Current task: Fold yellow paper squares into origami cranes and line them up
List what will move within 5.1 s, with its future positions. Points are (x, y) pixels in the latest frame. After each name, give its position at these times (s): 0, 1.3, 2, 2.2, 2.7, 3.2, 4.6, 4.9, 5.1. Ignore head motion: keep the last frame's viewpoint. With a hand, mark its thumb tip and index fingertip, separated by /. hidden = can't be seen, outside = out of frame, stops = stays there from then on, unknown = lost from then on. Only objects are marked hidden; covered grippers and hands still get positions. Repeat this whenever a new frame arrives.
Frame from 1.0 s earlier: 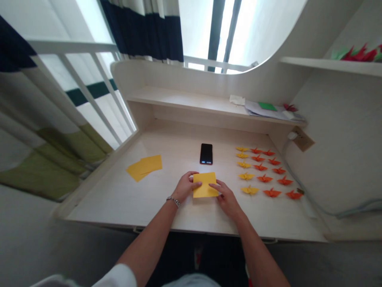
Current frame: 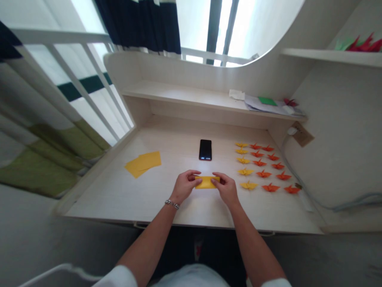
yellow origami paper sheet: (207, 183) (206, 173) (205, 173) (206, 173) (206, 175) (204, 178) stops
left hand: (203, 180)/(201, 174) (202, 169)/(203, 167) (203, 170)/(203, 168) (202, 171)/(203, 169) (203, 172)/(204, 172) (206, 173)/(206, 175) stops
right hand: (213, 180)/(212, 175) (211, 170)/(209, 167) (211, 170)/(208, 168) (211, 171)/(208, 168) (210, 170)/(210, 166) (209, 170)/(208, 169) stops

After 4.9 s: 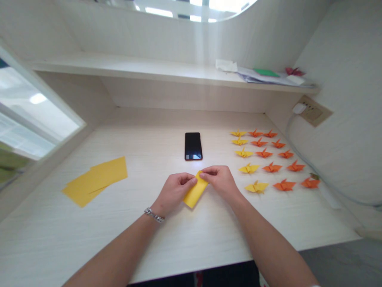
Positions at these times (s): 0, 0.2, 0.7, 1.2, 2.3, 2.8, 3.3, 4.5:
yellow origami paper sheet: (196, 190) (196, 190) (195, 189) (196, 185) (196, 187) (193, 181) (198, 174) (198, 170)
left hand: (199, 180)/(200, 184) (199, 180)/(200, 184) (197, 177)/(197, 180) (196, 175)/(197, 176) (196, 174)/(196, 176) (190, 170)/(190, 171) (197, 176)/(197, 177) (197, 174)/(198, 176)
right hand: (200, 175)/(199, 172) (200, 175)/(199, 172) (198, 175)/(200, 171) (202, 167)/(205, 166) (199, 169)/(199, 173) (193, 175)/(195, 179) (199, 169)/(200, 174) (197, 172)/(199, 176)

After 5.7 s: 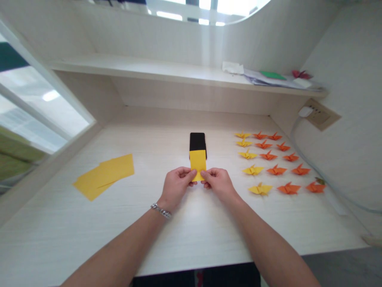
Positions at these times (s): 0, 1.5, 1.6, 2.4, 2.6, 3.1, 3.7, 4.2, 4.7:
yellow origami paper sheet: (198, 165) (193, 179) (191, 175) (212, 181) (204, 190) (199, 191) (196, 186) stops
left hand: (199, 172)/(197, 173) (191, 169)/(189, 169) (189, 167)/(187, 167) (188, 177)/(189, 180) (197, 180)/(198, 182) (198, 182)/(199, 185) (197, 178)/(198, 180) (199, 179)/(199, 178) (200, 180)/(200, 179)
right hand: (201, 171)/(202, 178) (212, 180)/(210, 183) (213, 175)/(211, 177) (216, 173)/(215, 176) (209, 178)/(209, 180) (205, 177)/(205, 177) (204, 176)/(204, 176) (203, 177)/(204, 176) (202, 180)/(201, 178)

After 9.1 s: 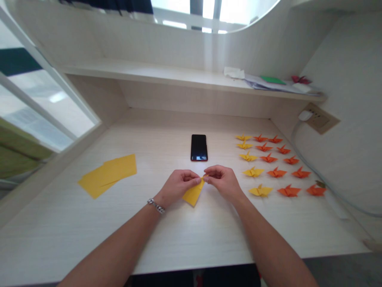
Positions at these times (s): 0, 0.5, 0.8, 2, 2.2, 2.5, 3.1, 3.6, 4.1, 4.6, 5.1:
yellow origami paper sheet: (193, 193) (193, 193) (193, 194) (193, 196) (192, 196) (192, 196) (191, 197) (190, 197) (194, 190) (194, 187) (194, 183)
left hand: (202, 180)/(202, 182) (203, 181)/(203, 183) (203, 181)/(202, 183) (203, 185)/(202, 185) (203, 185)/(202, 185) (203, 186)/(202, 186) (203, 184)/(201, 186) (203, 184)/(201, 186) (202, 182)/(201, 182) (199, 176)/(198, 180) (198, 173)/(198, 177)
right hand: (203, 180)/(204, 173) (203, 180)/(205, 174) (204, 177)/(205, 173) (203, 177)/(202, 179) (203, 177)/(202, 180) (203, 177)/(203, 180) (203, 179)/(203, 183) (204, 179)/(204, 182) (204, 177)/(204, 180) stops

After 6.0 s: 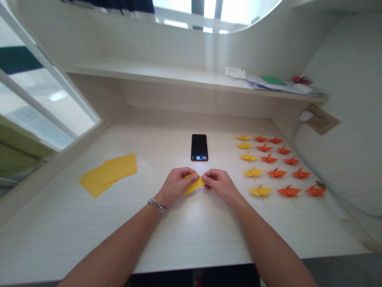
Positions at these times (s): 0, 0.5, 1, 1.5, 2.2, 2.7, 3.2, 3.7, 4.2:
yellow origami paper sheet: (195, 185) (196, 188) (194, 184) (193, 185) (200, 187) (193, 185) (203, 167) (201, 175) (199, 184)
left hand: (199, 176)/(200, 179) (200, 180)/(201, 183) (195, 174)/(195, 177) (197, 177)/(198, 180) (194, 177)/(196, 180) (195, 175)/(193, 179) (195, 171)/(196, 171) (197, 176)/(199, 173) (198, 180)/(199, 177)
right hand: (202, 178)/(202, 180) (203, 182)/(201, 184) (212, 182)/(209, 184) (205, 179)/(204, 182) (214, 178)/(214, 181) (211, 177)/(208, 170) (204, 176)/(201, 176) (201, 179)/(203, 180) (203, 180)/(201, 177)

